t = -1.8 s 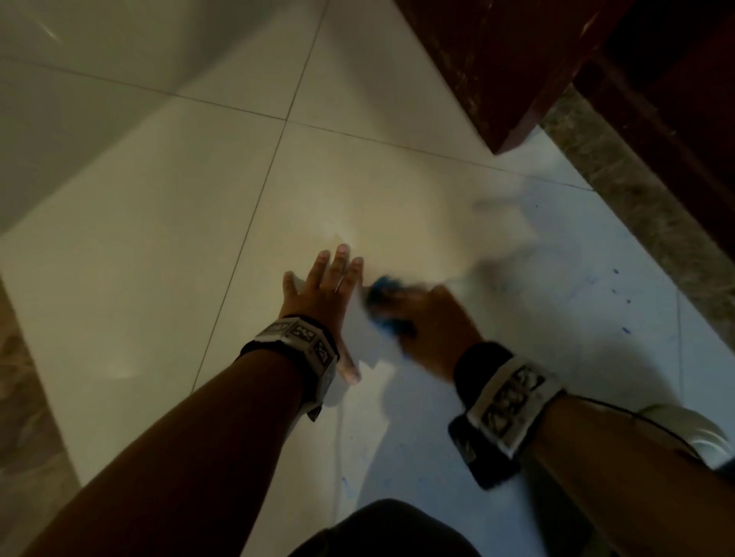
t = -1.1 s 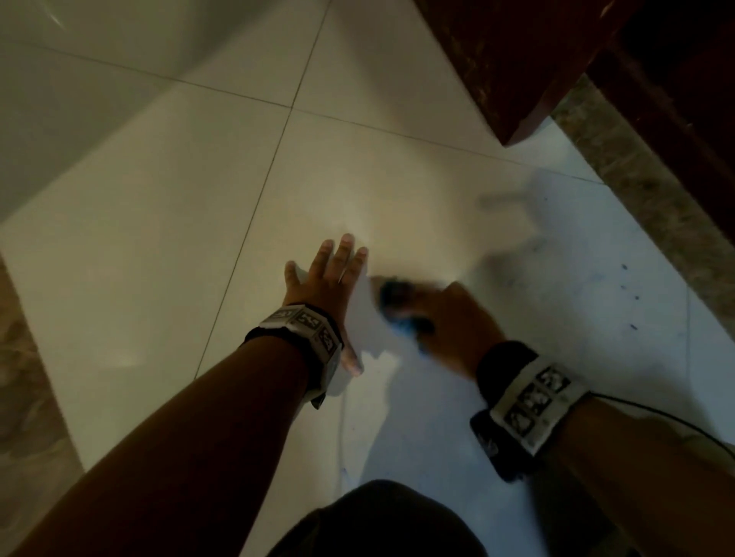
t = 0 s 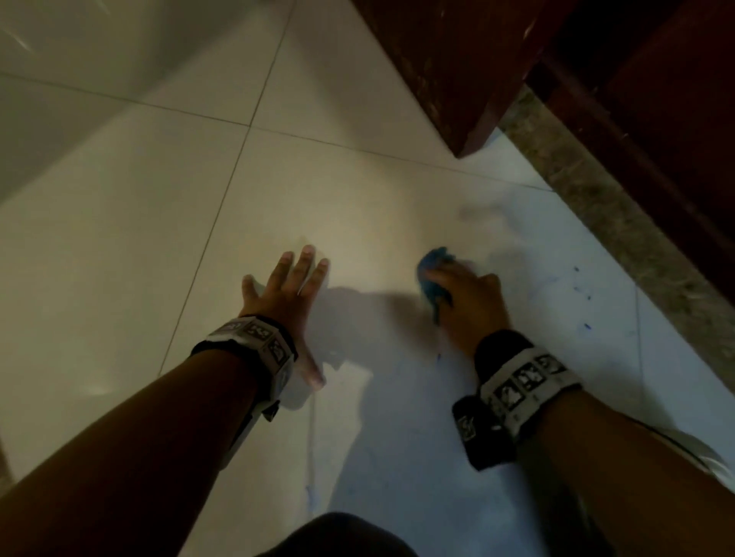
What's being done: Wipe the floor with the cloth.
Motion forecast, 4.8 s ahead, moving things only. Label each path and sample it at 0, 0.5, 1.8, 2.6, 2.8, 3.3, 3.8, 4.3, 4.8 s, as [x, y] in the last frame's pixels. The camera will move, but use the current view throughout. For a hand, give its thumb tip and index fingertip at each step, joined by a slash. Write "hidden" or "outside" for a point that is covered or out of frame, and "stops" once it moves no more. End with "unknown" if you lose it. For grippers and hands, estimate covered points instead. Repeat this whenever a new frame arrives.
blue cloth: [435, 279] [411, 330] [432, 276] [441, 247] [525, 200] [544, 209] [505, 222] [513, 235] [434, 269]
left hand: [319, 383]/[322, 258] [340, 358]/[332, 253] [387, 363]/[404, 256] stops
right hand: [439, 296]/[420, 276] [422, 340]/[394, 320] [456, 295]/[425, 280] [460, 263]/[434, 242] [524, 213]/[523, 193] [544, 223]/[538, 199] [512, 242]/[496, 215] [528, 245]/[509, 226] [450, 287]/[424, 282]

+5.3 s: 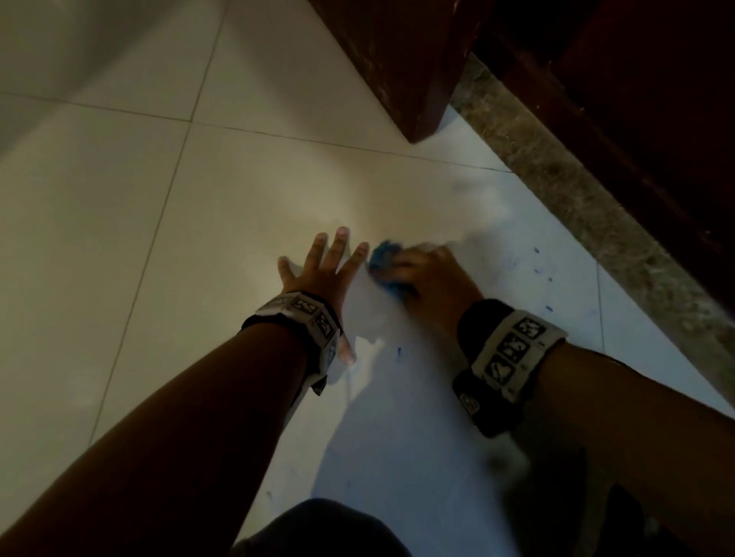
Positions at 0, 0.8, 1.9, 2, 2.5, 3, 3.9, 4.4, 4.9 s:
blue cloth: [388, 266] [480, 247] [423, 282] [451, 251] [479, 218] [424, 254] [323, 263] [314, 272] [312, 270]
left hand: [346, 362]/[361, 244] [336, 374]/[345, 260] [339, 375]/[347, 256] [339, 375]/[347, 257] [338, 375]/[349, 256] [358, 344]/[341, 251] [271, 384]/[255, 285] [270, 384]/[260, 279] [286, 294]/[261, 229]
right hand: [405, 289]/[380, 282] [482, 260]/[473, 232] [443, 294]/[414, 271] [465, 263]/[442, 242] [485, 237]/[476, 208] [425, 258]/[415, 232] [361, 247]/[354, 242] [352, 258]/[318, 237] [335, 251]/[308, 241]

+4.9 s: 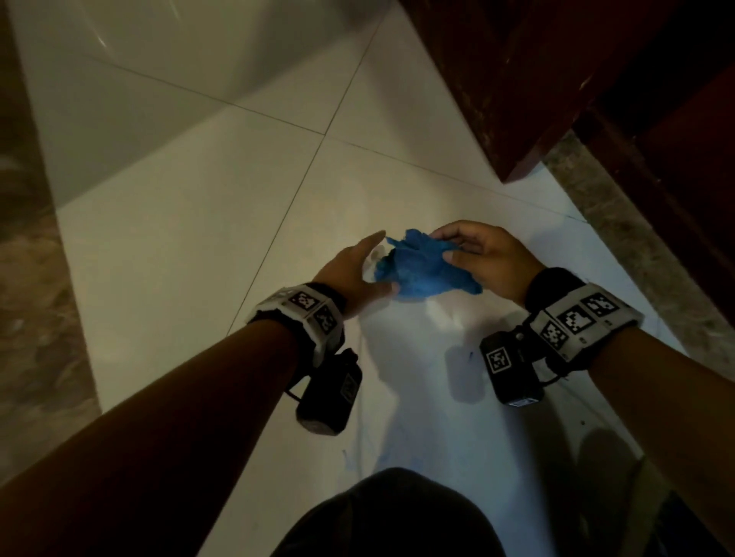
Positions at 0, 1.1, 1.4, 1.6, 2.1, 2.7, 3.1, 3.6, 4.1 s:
blue cloth: [423, 266] [418, 281] [406, 248] [406, 263] [423, 256] [431, 242] [420, 253] [406, 244] [389, 257]
left hand: [396, 282]/[380, 228] [394, 277]/[417, 264] [368, 265]/[375, 255] [359, 291]/[359, 274] [399, 253]/[394, 245] [396, 251]/[399, 198] [385, 239]/[371, 211] [365, 227]/[358, 244] [387, 216]/[388, 231]
right hand: [447, 254]/[432, 241] [438, 254]/[437, 250] [467, 228]/[468, 225] [461, 218]/[468, 219] [458, 224]/[444, 194] [459, 231]/[469, 176] [471, 214]/[462, 198] [451, 224]/[453, 225] [404, 262]/[390, 243]

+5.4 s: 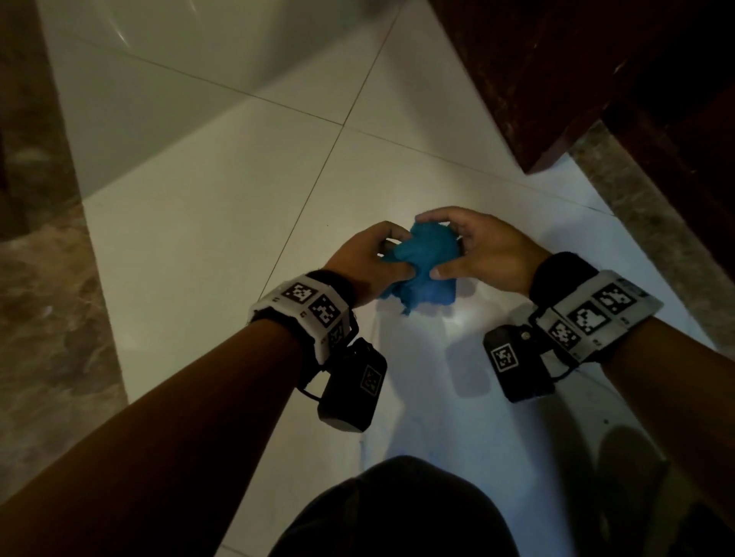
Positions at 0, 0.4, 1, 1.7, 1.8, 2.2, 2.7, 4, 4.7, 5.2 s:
blue cloth: [425, 264] [385, 302] [402, 314] [401, 315] [392, 327] [354, 378] [234, 452] [256, 517] [273, 452] [242, 551]
left hand: [411, 270]/[410, 243] [349, 348]/[336, 274] [329, 404]/[322, 300] [337, 441]/[295, 352] [313, 486]/[261, 398] outside/[202, 549] outside/[180, 552] outside/[202, 534] stops
right hand: [430, 275]/[414, 226] [403, 329]/[412, 311] [408, 347]/[394, 323] [413, 342]/[385, 318] [405, 357]/[374, 334] [367, 394]/[338, 377] [248, 463]/[221, 445] [278, 534]/[242, 514] [286, 468]/[260, 437] outside/[223, 549]

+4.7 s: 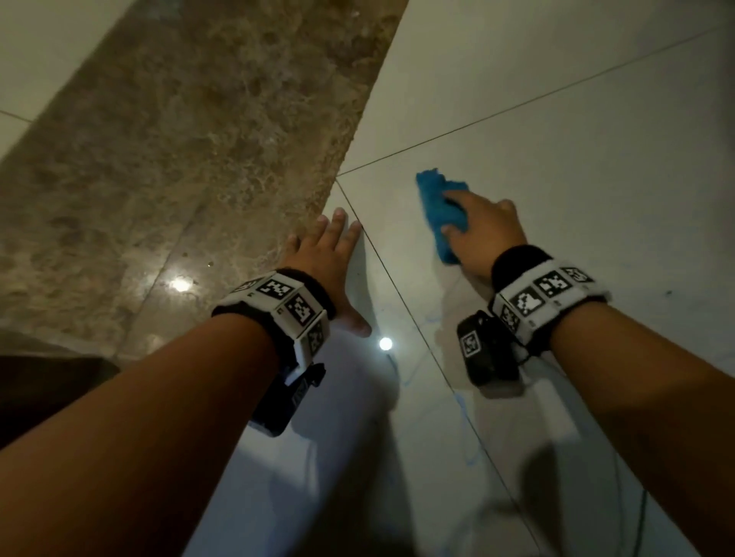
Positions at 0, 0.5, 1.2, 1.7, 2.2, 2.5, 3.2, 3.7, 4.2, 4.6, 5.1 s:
blue cloth: [441, 210] [380, 244] [451, 213] [445, 222] [395, 255] [437, 232] [479, 221] [430, 256] [463, 243] [472, 244] [520, 238]
left hand: [365, 330]/[354, 217] [366, 328]/[354, 218] [367, 330]/[356, 218] [366, 330]/[356, 218] [365, 330]/[357, 217] [365, 330]/[357, 217] [366, 331]/[356, 217] [409, 330]/[409, 212] [429, 329]/[435, 213] stops
right hand: [444, 226]/[438, 194] [390, 257]/[365, 235] [456, 228]/[441, 203] [449, 240]/[434, 213] [414, 269]/[384, 246] [449, 253]/[429, 228] [482, 241]/[470, 209] [444, 273]/[423, 243] [481, 256]/[455, 229] [495, 263]/[470, 241] [521, 261]/[512, 234]

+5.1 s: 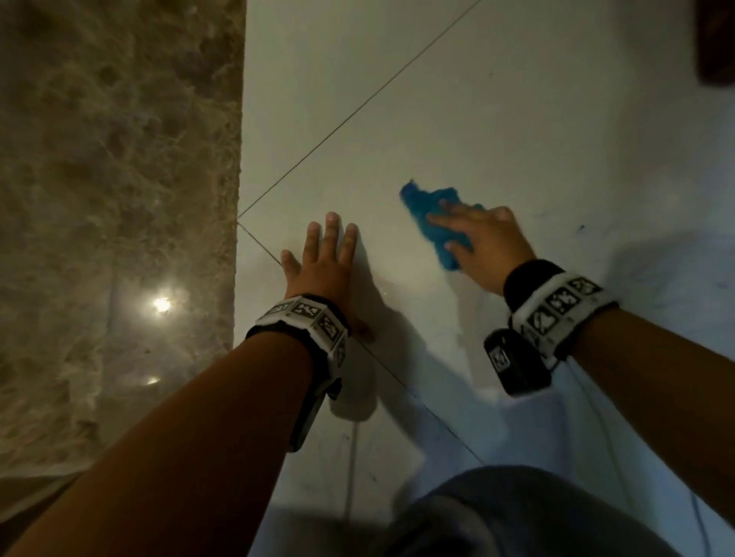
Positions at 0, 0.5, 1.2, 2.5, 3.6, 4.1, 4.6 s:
blue cloth: [435, 221] [440, 228] [439, 228] [434, 232] [453, 299] [450, 271] [499, 239]
left hand: [369, 337]/[350, 224] [371, 338]/[350, 222] [370, 338]/[352, 221] [370, 338]/[351, 222] [361, 329]/[350, 221] [375, 341]/[358, 223] [401, 344]/[420, 236]
right hand: [441, 244]/[427, 217] [445, 262]/[430, 226] [448, 264]/[427, 230] [448, 264]/[426, 233] [475, 325]/[446, 300] [467, 298]/[446, 266] [506, 265]/[491, 232]

